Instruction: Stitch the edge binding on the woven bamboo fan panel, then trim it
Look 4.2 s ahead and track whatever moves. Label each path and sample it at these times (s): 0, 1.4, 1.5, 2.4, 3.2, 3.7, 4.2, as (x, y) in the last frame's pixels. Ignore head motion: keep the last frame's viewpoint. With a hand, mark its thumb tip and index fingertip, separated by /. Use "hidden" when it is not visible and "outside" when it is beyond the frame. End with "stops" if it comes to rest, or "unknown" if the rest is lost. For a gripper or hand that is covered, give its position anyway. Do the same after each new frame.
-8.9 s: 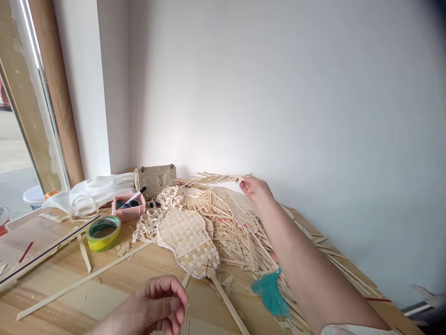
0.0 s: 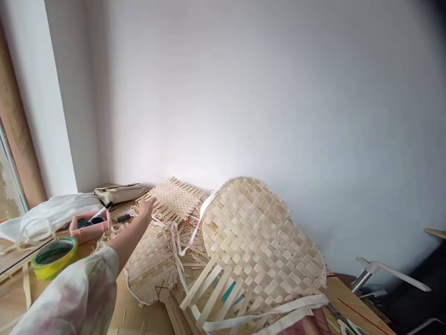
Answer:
large woven bamboo fan panel: (259, 247) (219, 163) (222, 154) hidden (217, 306) (250, 303) (287, 260)
tangled white binding tape: (171, 233) (171, 233) (171, 233) (138, 240) (148, 255) (155, 254) (157, 239)
left hand: (160, 192)/(163, 191) (172, 148)/(170, 147) (174, 136)/(171, 136) unknown
right hand: (291, 297)/(294, 278) (261, 295)/(251, 275) (259, 292)/(251, 278) (257, 256)/(256, 242) (246, 256)/(236, 233) (278, 246)/(266, 228) (336, 240)/(328, 225)

